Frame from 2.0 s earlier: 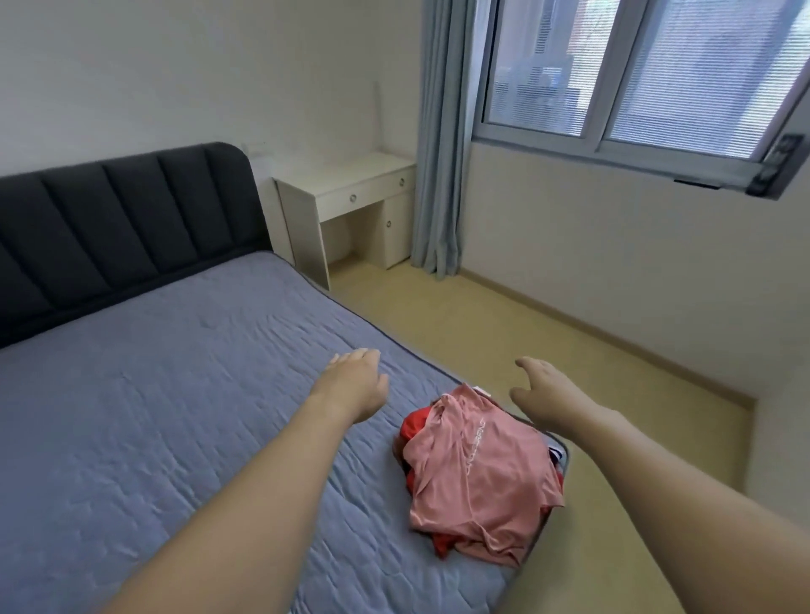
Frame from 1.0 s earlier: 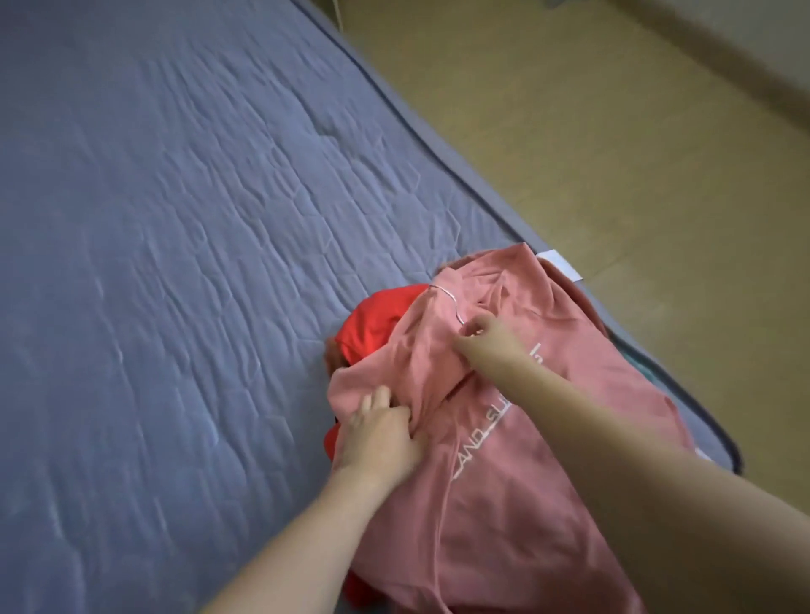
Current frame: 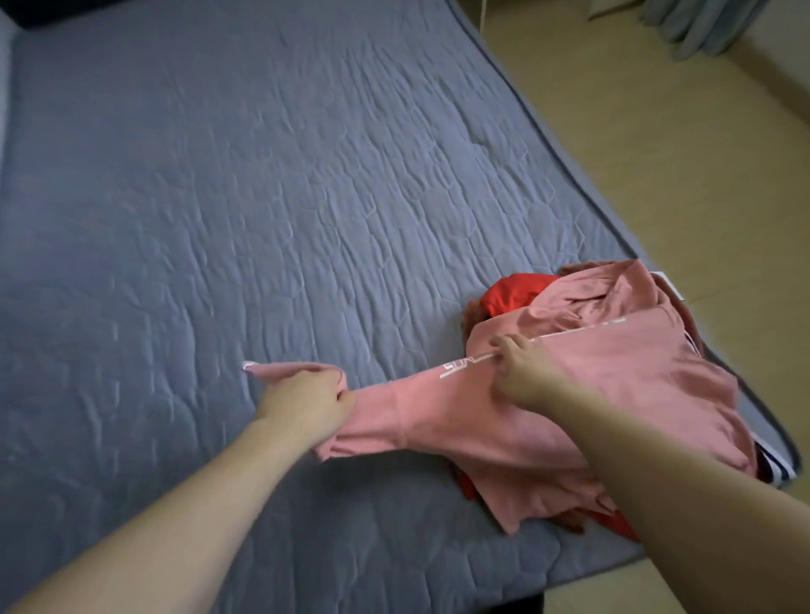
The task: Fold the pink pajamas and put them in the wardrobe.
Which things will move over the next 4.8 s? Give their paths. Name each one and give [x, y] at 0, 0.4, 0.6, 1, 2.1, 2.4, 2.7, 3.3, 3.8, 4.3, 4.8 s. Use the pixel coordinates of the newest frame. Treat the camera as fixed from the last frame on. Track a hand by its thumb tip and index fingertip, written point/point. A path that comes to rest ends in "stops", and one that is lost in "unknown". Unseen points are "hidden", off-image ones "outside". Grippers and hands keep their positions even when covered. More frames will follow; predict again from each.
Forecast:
pink button-up pajama top: [557, 424] [559, 424] [559, 425] [560, 411] outside outside outside outside [2, 451] [331, 395] [322, 387]
left hand: [345, 385]/[329, 397] [416, 413]/[400, 402] [458, 386]/[438, 356] [452, 352]/[436, 365] unknown
right hand: [500, 372]/[494, 341] [510, 336]/[517, 318] [509, 333]/[512, 328] [504, 291]/[493, 260] unknown

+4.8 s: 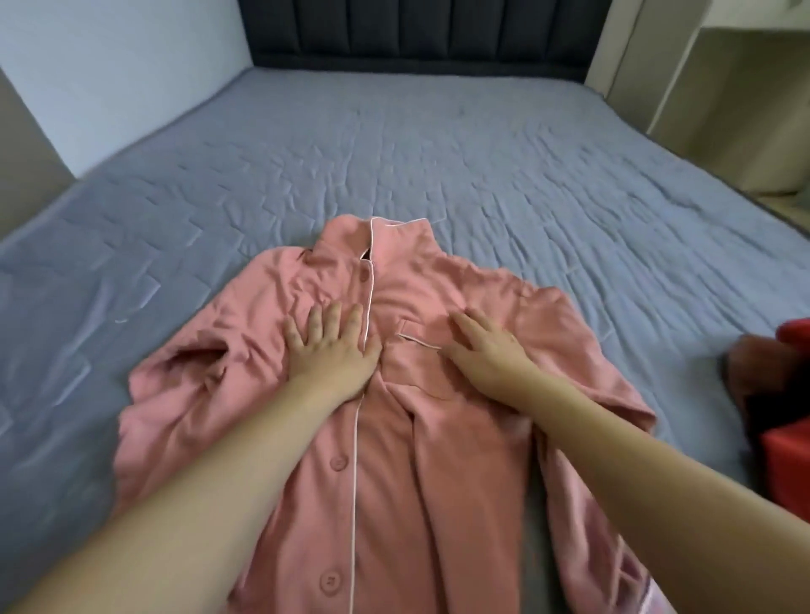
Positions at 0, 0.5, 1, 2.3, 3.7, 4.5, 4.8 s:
pink button-up pajama top: [380, 449] [344, 446] [375, 452] [417, 369] [340, 463] [318, 435] [310, 409]
left hand: [373, 335]/[356, 303] [515, 410]/[503, 366] [476, 357]/[499, 358] [611, 323]/[612, 307] [164, 348]/[178, 354] [123, 378]/[132, 379] [111, 385]/[144, 389]
right hand: [446, 338]/[446, 314] [595, 489]/[613, 490] [679, 412]/[677, 450] outside [303, 352]/[319, 307] [288, 271]/[289, 279] [217, 305]/[218, 297]

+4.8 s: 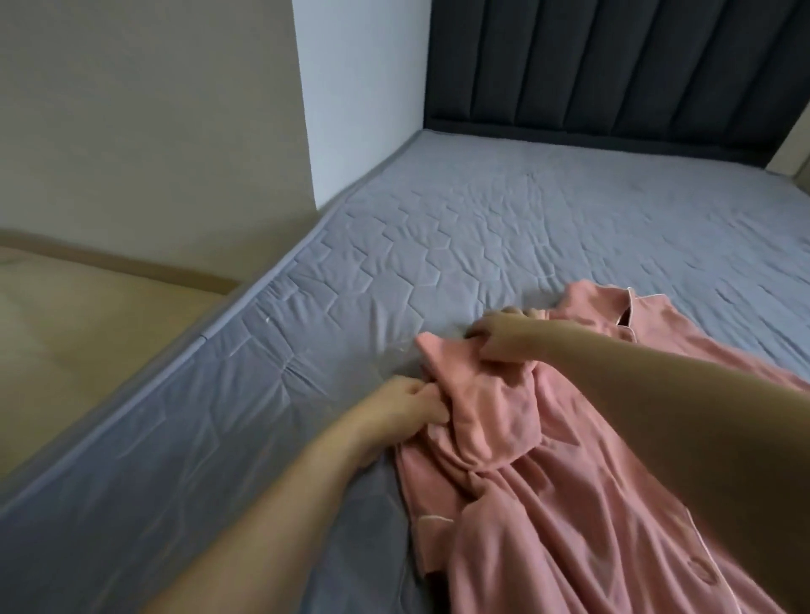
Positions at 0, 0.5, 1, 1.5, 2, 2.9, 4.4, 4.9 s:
pink button-up pajama top: [620, 487] [569, 432] [610, 463] [566, 487] [539, 496] [600, 465] [596, 537] [596, 537]
left hand: [450, 416]/[447, 422] [327, 285]/[299, 264] [431, 333]/[416, 318] [499, 302]/[487, 299] [569, 469]/[536, 415] [571, 534]/[539, 530] outside outside/[601, 526]
right hand: [479, 348]/[466, 338] [477, 273]/[484, 265] [498, 307]/[510, 281] [668, 361]/[695, 344] [692, 444]/[701, 414] outside outside outside/[777, 549]

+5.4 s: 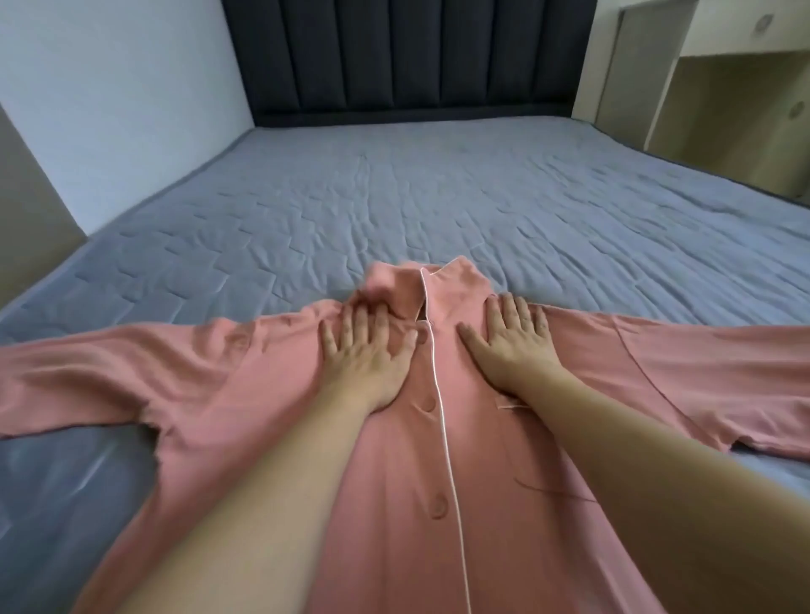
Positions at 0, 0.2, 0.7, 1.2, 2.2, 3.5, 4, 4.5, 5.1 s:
pink button-up pajama top: [437, 500] [436, 453] [436, 433] [443, 465] [440, 520] [462, 555] [315, 570] [16, 397] [186, 529]
left hand: [410, 330]/[375, 301] [390, 282]/[376, 280] [376, 264]/[391, 237] [389, 310]/[383, 311] [394, 377]/[370, 311] [322, 365]/[294, 365] outside outside outside
right hand: [464, 323]/[494, 295] [465, 282]/[476, 290] [494, 281]/[477, 263] [449, 313]/[455, 297] [467, 319]/[492, 294] [418, 371]/[418, 325] [44, 357]/[72, 345] outside [24, 247]/outside

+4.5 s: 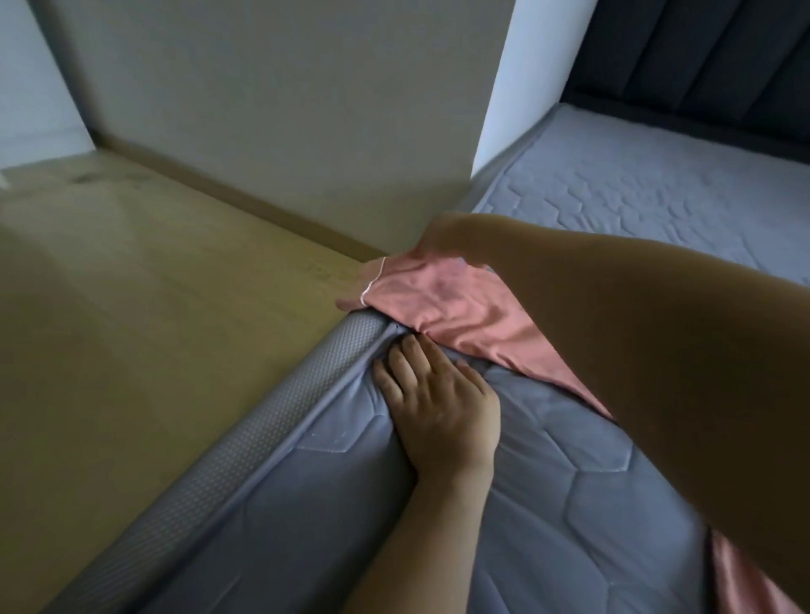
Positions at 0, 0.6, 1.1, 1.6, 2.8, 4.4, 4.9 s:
pink button-up pajama top: [487, 323] outside outside outside outside outside outside
left hand: [454, 371]/[418, 354] [462, 372]/[419, 345] outside/[801, 475] outside/[807, 474] outside outside unknown
right hand: [418, 256]/[425, 258] [674, 232]/[653, 228] outside outside outside unknown

